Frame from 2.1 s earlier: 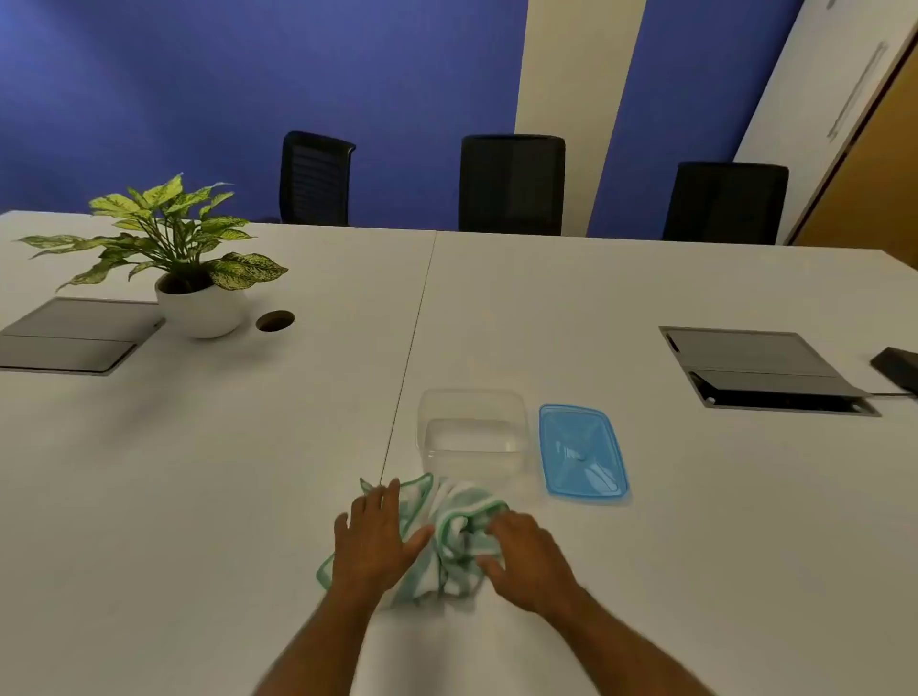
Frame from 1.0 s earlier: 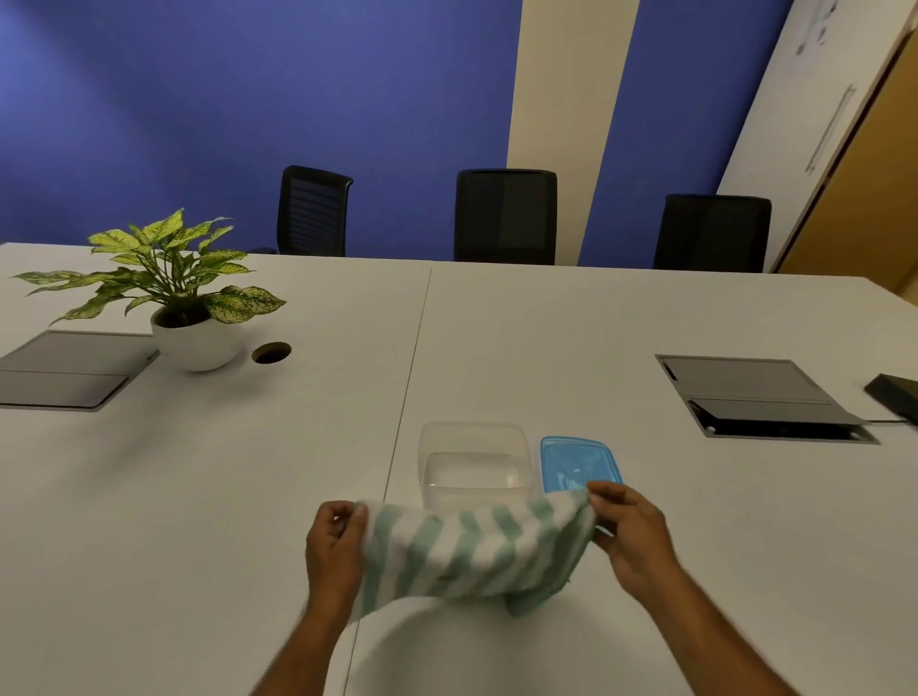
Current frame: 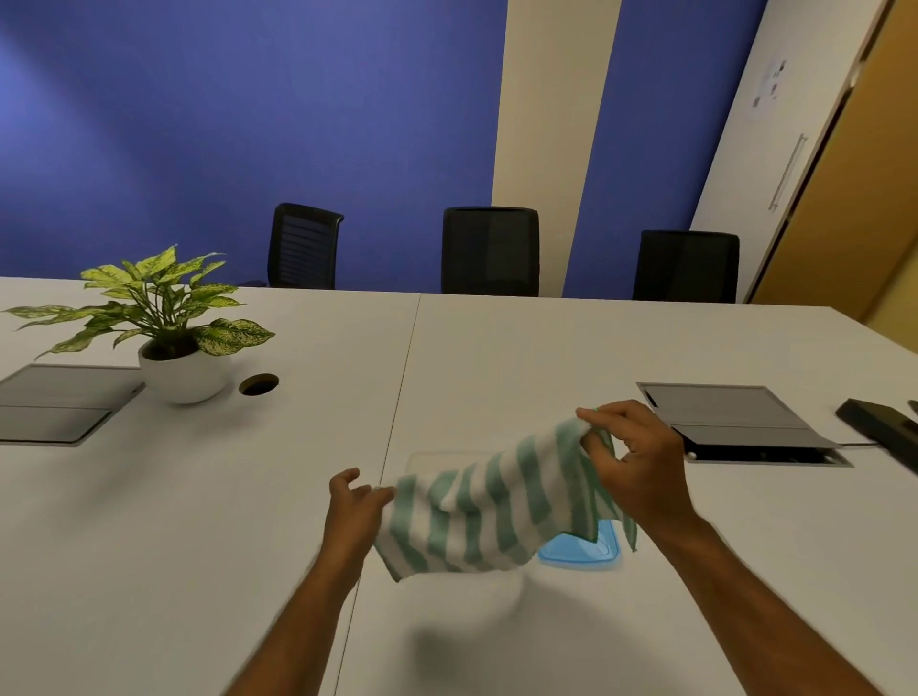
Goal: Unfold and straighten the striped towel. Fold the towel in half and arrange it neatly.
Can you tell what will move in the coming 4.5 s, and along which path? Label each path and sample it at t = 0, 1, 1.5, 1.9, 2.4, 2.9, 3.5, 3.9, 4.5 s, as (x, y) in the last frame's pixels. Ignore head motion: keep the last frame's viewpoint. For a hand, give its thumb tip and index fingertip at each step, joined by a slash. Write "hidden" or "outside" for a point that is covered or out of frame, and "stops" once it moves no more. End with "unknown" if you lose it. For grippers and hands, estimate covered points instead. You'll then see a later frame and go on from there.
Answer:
green and white striped towel: (498, 505) (540, 516) (538, 472) (530, 439) (501, 433) (502, 445) (510, 399) (510, 385) (519, 400)
left hand: (390, 487)/(360, 470) (528, 422)/(527, 396) (417, 398)/(427, 391) (437, 321)/(439, 335) (566, 290)/(524, 316) (551, 272)/(504, 293) (421, 264)/(380, 263) (368, 233)/(359, 231) (389, 209)/(388, 221)
right hand: (590, 433)/(582, 411) (535, 403)/(525, 387) (603, 390)/(596, 385) (607, 403)/(621, 412) (557, 321)/(558, 284) (591, 252)/(587, 244) (677, 228)/(675, 220) (683, 219)/(679, 214) (664, 211)/(667, 217)

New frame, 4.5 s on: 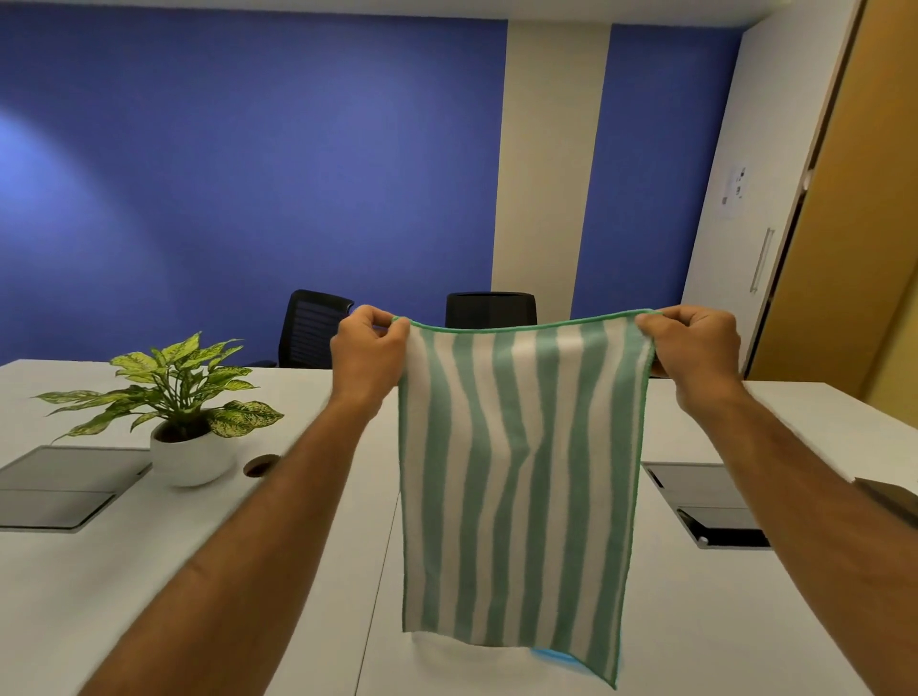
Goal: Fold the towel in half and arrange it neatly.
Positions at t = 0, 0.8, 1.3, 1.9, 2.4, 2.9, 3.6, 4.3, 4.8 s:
green and white striped towel: (519, 485) (505, 503) (513, 515) (519, 501) (551, 504) (550, 503) (510, 498) (538, 522) (477, 508)
left hand: (402, 314)/(400, 324) (500, 325)/(506, 335) (493, 316)/(514, 337) (490, 377)/(481, 354) (474, 392)/(464, 359) (485, 372)/(460, 362) (455, 342)/(457, 328) (561, 337)/(554, 344) (551, 331)/(539, 338)
right hand: (637, 315)/(640, 320) (521, 323)/(525, 321) (513, 330)/(503, 328) (535, 326)/(528, 327) (560, 327)/(548, 330) (585, 336)/(572, 333) (583, 341)/(578, 333) (554, 374)/(566, 362) (537, 396)/(544, 386)

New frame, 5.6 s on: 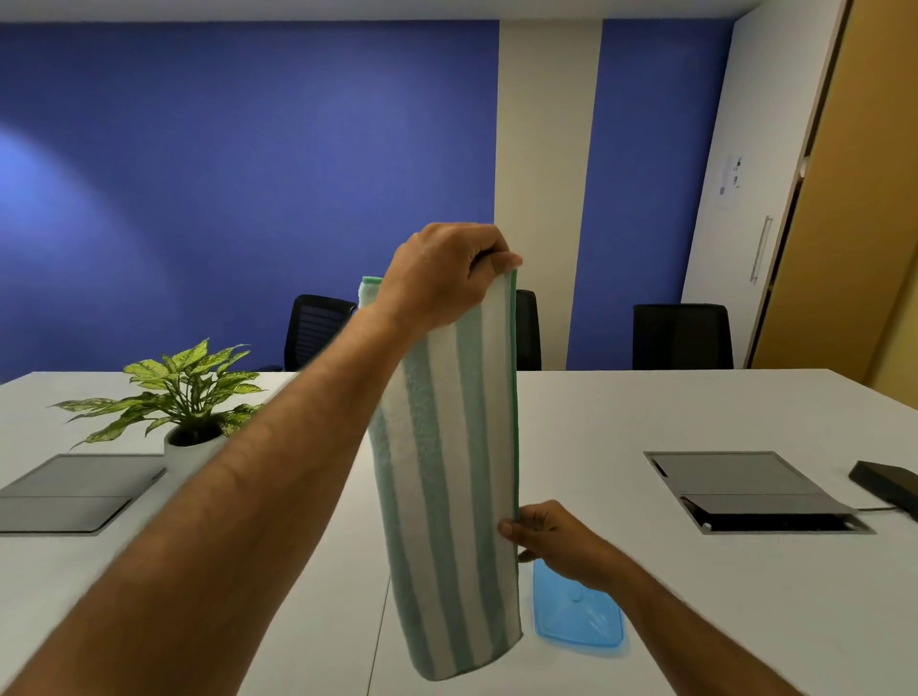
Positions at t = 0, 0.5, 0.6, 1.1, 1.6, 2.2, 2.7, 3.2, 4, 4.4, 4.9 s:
green and white striped towel: (452, 474) (434, 432) (430, 433) (417, 442) (457, 472) (491, 493) (493, 501) (493, 499) (500, 549) (502, 542) (500, 550)
left hand: (512, 248)/(498, 261) (473, 193)/(461, 209) (462, 195)/(448, 214) (343, 238)/(337, 258) (315, 351)/(299, 351) (332, 457)/(340, 445) (344, 502)/(346, 444) (338, 533)/(342, 461) (435, 505)/(424, 430) (501, 508)/(487, 423) (508, 518)/(504, 434)
right hand: (500, 521)/(489, 526) (502, 574)/(494, 581) (506, 579)/(499, 585) (556, 561)/(568, 543) (626, 497)/(638, 486) (654, 463)/(638, 448) (654, 476)/(643, 461) (674, 513)/(647, 463) (592, 492)/(577, 431) (528, 504)/(518, 430) (508, 519)/(494, 433)

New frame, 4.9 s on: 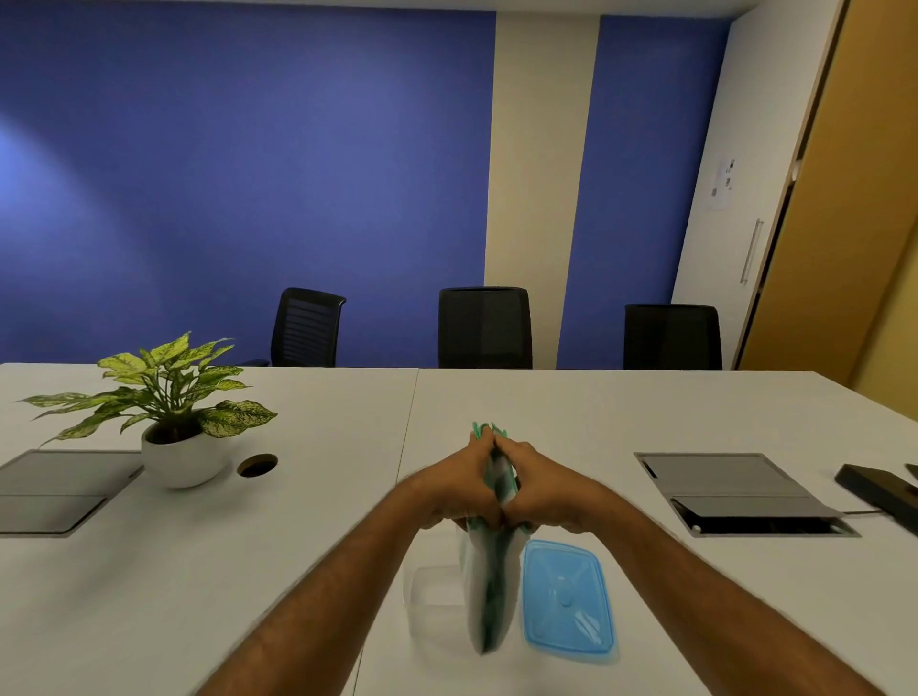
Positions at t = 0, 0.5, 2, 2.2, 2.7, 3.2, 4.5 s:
green and white striped towel: (492, 560) (482, 554) (504, 539) (518, 514) (506, 501) (497, 494) (506, 499)
left hand: (501, 527)/(498, 438) (510, 483)/(487, 414) (480, 509)/(465, 483) (444, 527)/(441, 509) (430, 466)/(415, 457) (421, 441)/(389, 436) (437, 534)/(439, 444)
right hand: (501, 529)/(487, 437) (494, 507)/(486, 432) (517, 447)/(514, 441) (537, 434)/(534, 430) (578, 444)/(575, 437) (596, 453)/(587, 458) (594, 536)/(576, 439)

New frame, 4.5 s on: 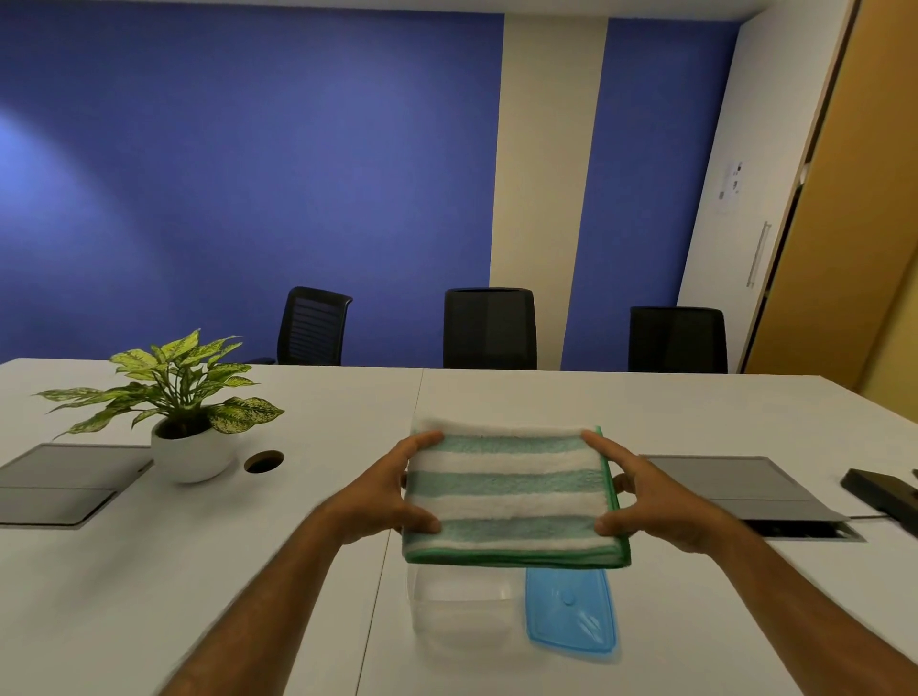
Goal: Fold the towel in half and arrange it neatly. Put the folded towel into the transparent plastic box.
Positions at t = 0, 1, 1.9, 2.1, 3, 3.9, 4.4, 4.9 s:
green and white striped towel: (511, 495) (514, 503) (514, 495) (508, 486) (506, 530) (482, 482) (467, 519) (461, 541)
left hand: (443, 528)/(445, 441) (480, 520)/(470, 423) (551, 518)/(525, 410) (522, 451)/(459, 395) (516, 543)/(508, 477) (446, 490)/(449, 467) (438, 557)/(444, 518) (435, 572)/(440, 546)
right hand: (597, 533)/(581, 438) (555, 511)/(542, 419) (491, 468)/(522, 407) (519, 475)/(547, 402) (527, 455)/(543, 469) (525, 485)/(512, 472) (512, 548)/(492, 513) (498, 566)/(481, 539)

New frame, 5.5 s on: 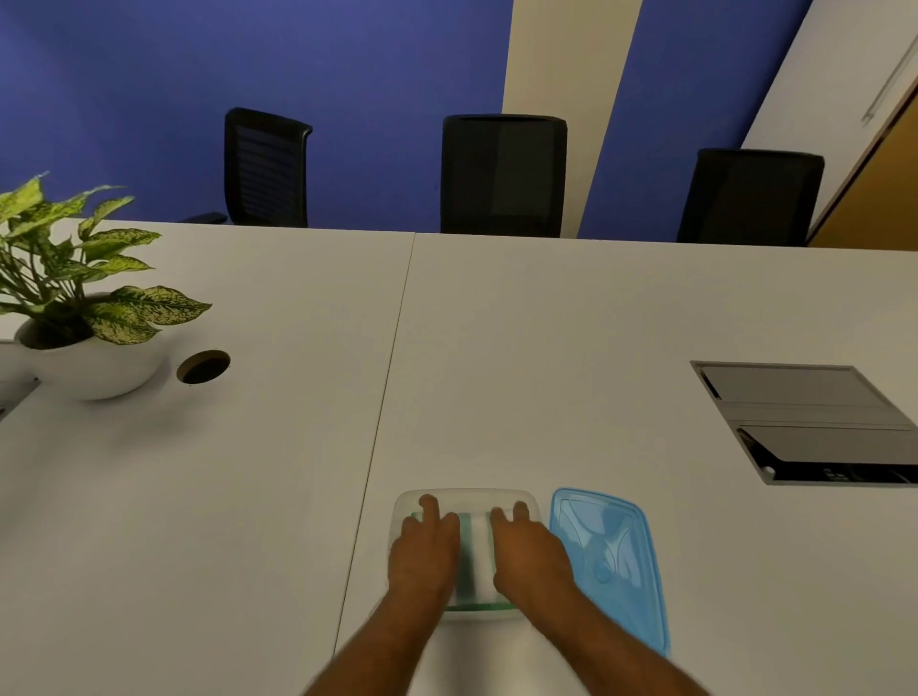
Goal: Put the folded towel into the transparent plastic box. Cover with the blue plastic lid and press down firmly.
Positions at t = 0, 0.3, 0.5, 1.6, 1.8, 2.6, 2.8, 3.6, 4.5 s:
blue plastic lid: (607, 570) (607, 570) (607, 575) (643, 523) (627, 502) (486, 530) (476, 542) (473, 555) (476, 557)
left hand: (442, 560)/(445, 510) (547, 519)/(536, 483) (611, 533)/(577, 483) (625, 480)/(616, 487) (560, 447)/(586, 470) (433, 505)/(416, 481) (422, 511)/(408, 490) (427, 526)/(396, 508) (398, 487)/(401, 528)
right hand: (513, 567)/(501, 507) (592, 503)/(582, 480) (642, 543)/(645, 524) (699, 568)/(692, 537) (685, 549)/(678, 515) (545, 509)/(542, 494) (529, 513)/(539, 493) (514, 529)/(532, 530) (521, 530)/(539, 534)

